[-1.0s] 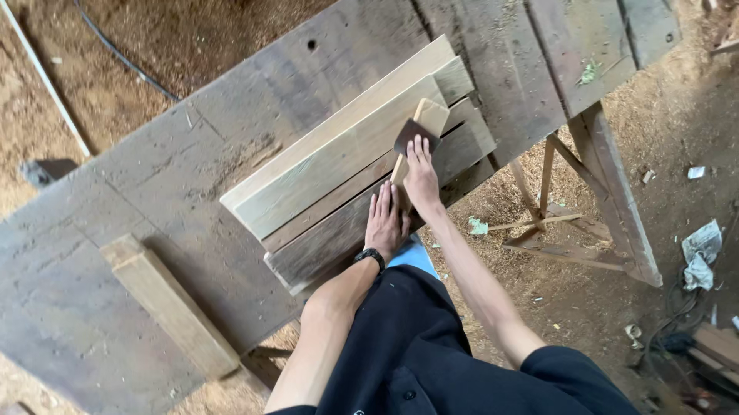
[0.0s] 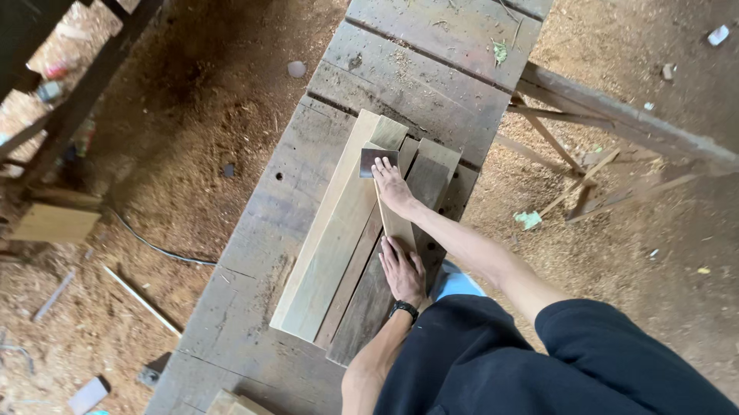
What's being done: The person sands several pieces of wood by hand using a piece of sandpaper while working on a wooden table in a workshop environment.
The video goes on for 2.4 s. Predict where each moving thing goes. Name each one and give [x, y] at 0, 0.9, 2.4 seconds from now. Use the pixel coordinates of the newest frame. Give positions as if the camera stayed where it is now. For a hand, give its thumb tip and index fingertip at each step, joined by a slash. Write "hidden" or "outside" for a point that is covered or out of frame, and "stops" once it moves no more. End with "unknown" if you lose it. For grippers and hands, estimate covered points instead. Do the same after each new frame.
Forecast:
dark sandpaper piece: [378, 163] [374, 163] [361, 168]
right hand: [384, 184]/[374, 167] [375, 183]/[370, 166] [368, 193]/[358, 175]

